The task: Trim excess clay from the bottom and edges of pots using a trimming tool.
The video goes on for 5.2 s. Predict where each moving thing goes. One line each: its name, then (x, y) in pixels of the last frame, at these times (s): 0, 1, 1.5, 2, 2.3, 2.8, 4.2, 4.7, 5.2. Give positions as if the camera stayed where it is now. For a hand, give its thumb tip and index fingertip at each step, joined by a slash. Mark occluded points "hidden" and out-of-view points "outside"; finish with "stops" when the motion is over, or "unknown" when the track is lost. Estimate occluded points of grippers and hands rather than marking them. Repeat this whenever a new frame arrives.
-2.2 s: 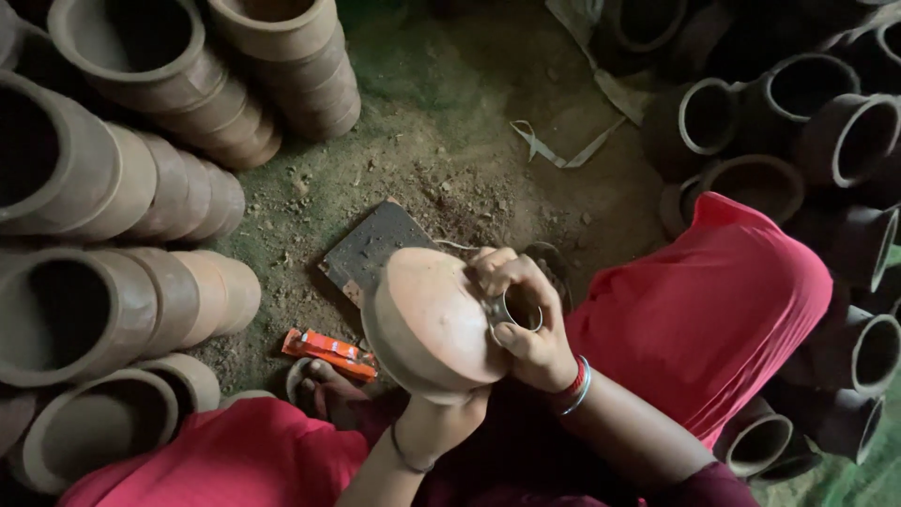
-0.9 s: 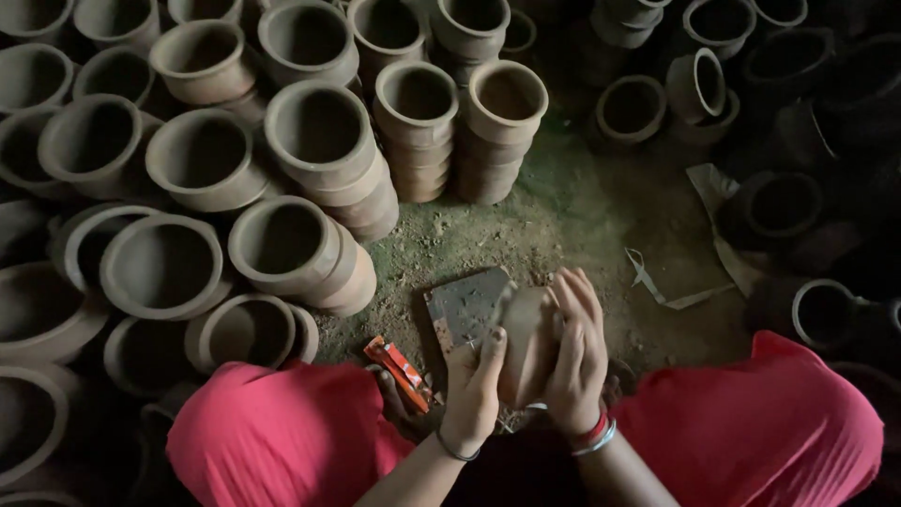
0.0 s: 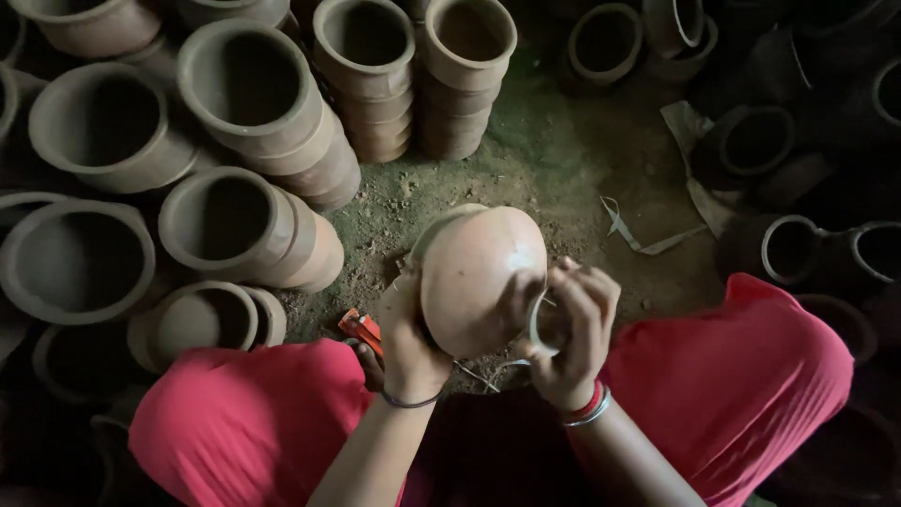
small round clay pot: (479, 279) (532, 316) (483, 285) (502, 279) (515, 314) (485, 274) (496, 312) (497, 314) (506, 318)
metal ring trimming tool: (546, 323) (515, 339) (500, 347) (522, 311) (511, 332) (493, 366) (581, 287) (585, 296) (593, 279)
left hand: (402, 273)/(437, 248) (516, 326)/(512, 347) (423, 289)/(455, 259) (449, 288)/(485, 286) (526, 345)/(497, 369) (418, 263)/(461, 248) (407, 295)/(441, 278) (427, 299)/(447, 281) (428, 294)/(460, 281)
right hand: (519, 346)/(556, 274) (595, 237)/(569, 219) (485, 342)/(514, 300) (502, 318)/(533, 273) (559, 254)/(546, 246) (467, 379)/(499, 323) (569, 319)/(577, 240) (575, 324)/(565, 266) (594, 314)/(579, 242)

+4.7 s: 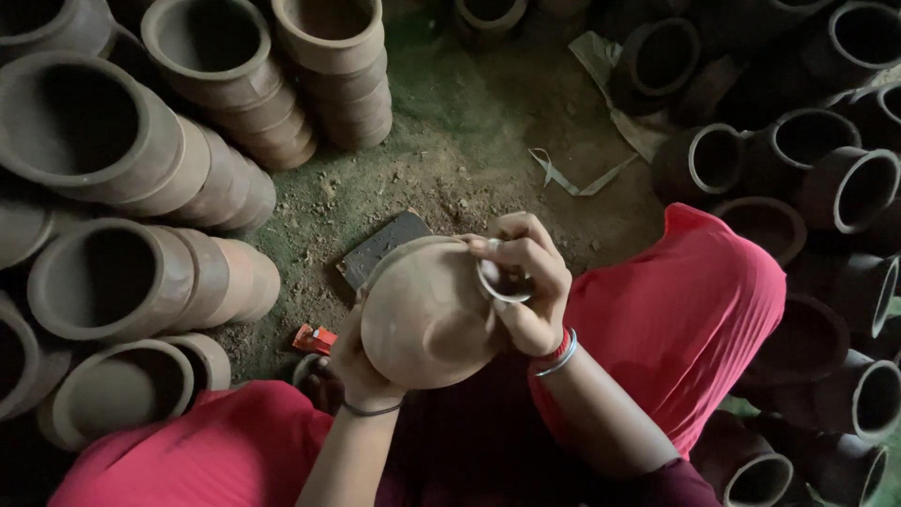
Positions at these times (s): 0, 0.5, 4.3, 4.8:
small round clay pot: (432, 313) (440, 315) hidden (337, 267)
metal ring trimming tool: (504, 277) (507, 259) (428, 289) (458, 311)
right hand: (500, 308)/(478, 251) (513, 296)/(488, 223) (421, 321)/(408, 281) (393, 312)/(372, 304)

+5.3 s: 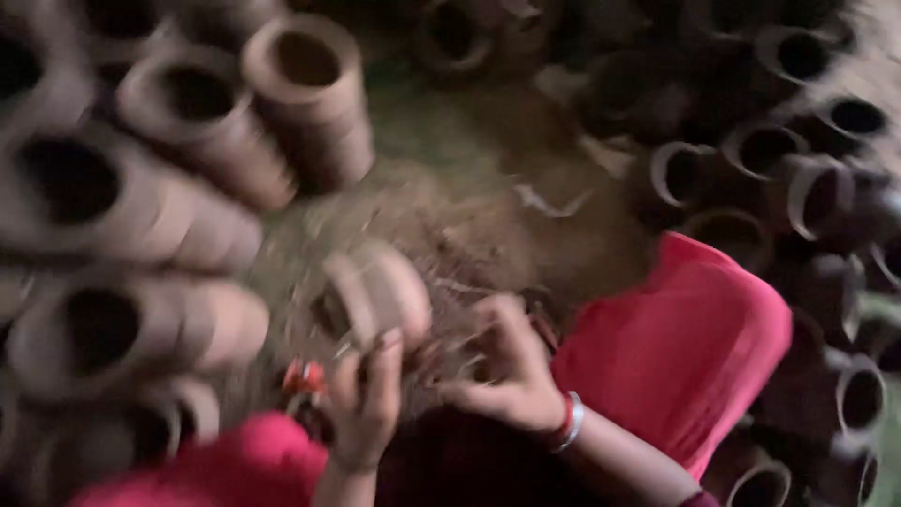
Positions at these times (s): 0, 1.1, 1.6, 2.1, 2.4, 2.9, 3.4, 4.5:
small round clay pot: (377, 300) (426, 375) (434, 394) (438, 382) (426, 385) (396, 369) (407, 358) (407, 359)
metal ring trimming tool: (459, 361) (493, 353) (495, 401) (517, 389) (479, 395) (478, 375) (467, 376) (475, 362)
left hand: (384, 343)/(388, 337) (429, 412)/(405, 424) (457, 430)/(442, 418) (451, 389)/(441, 407) (402, 379)/(416, 399) (367, 360)/(363, 413) (397, 353)/(399, 388) (352, 354)/(346, 400)
right hand: (440, 400)/(454, 337) (482, 388)/(468, 352) (486, 433)/(467, 397) (492, 402)/(483, 371) (464, 420)/(451, 376) (469, 409)/(450, 369) (447, 404)/(442, 364) (454, 392)/(452, 351)

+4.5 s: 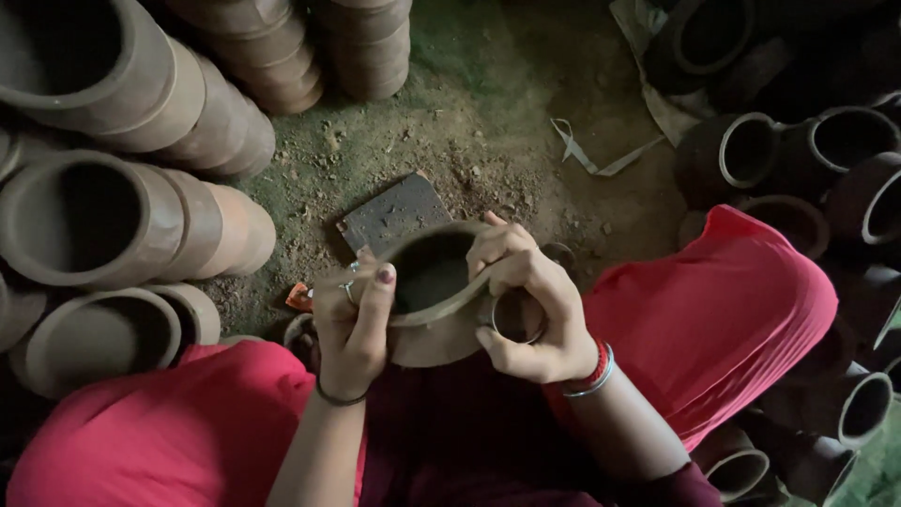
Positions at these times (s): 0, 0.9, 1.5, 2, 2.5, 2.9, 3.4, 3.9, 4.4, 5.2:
small round clay pot: (441, 293) (429, 307) (441, 285) (422, 269) (467, 295) (453, 304) (451, 278) stops
metal ring trimming tool: (517, 315) (479, 316) (467, 307) (534, 292) (602, 280) (562, 303) (525, 321) (510, 341) (487, 340) (507, 324)
left hand: (382, 272)/(362, 317) (387, 280)/(383, 324) unknown
right hand: (485, 340)/(496, 297) (449, 333)/(455, 296) (444, 329)/(452, 293) (515, 332)/(516, 298) (603, 301)/(582, 256) (548, 335)/(547, 298) (492, 334)/(508, 301) (479, 352)/(475, 325) (455, 352)/(462, 318) (483, 353)/(475, 314)

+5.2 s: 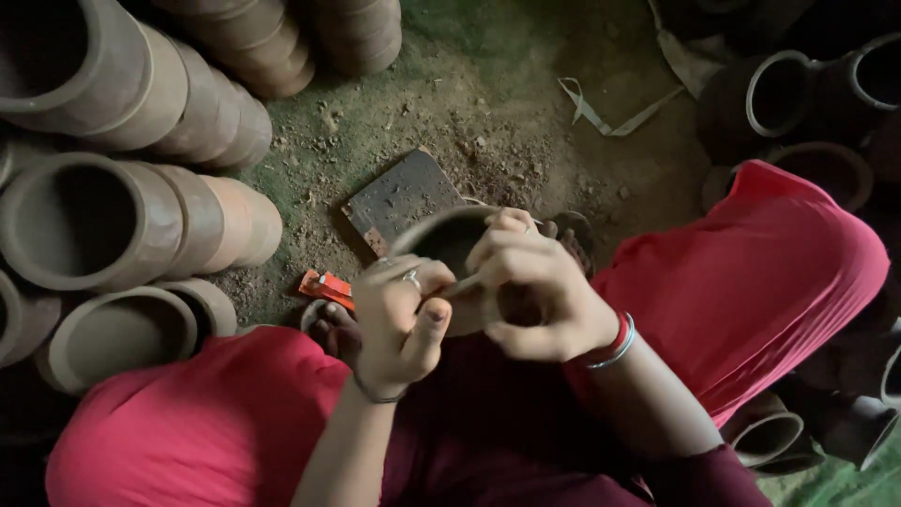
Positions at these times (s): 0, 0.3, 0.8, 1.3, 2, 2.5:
small round clay pot: (453, 268) (450, 303) (448, 291) (444, 268) (441, 286) (438, 282)
metal ring trimming tool: (521, 304) (566, 310) (540, 304) (485, 334) (539, 308) (532, 314)
left hand: (443, 287)/(427, 302) (372, 272)/(359, 321) (396, 268)/(389, 314) (439, 254)/(427, 295) (420, 256)/(398, 315) (412, 258)/(400, 312)
right hand: (499, 336)/(487, 296) (555, 354)/(538, 316) (512, 332)/(515, 296) (466, 357)/(450, 324) (510, 331)/(506, 304) (504, 332)/(500, 306)

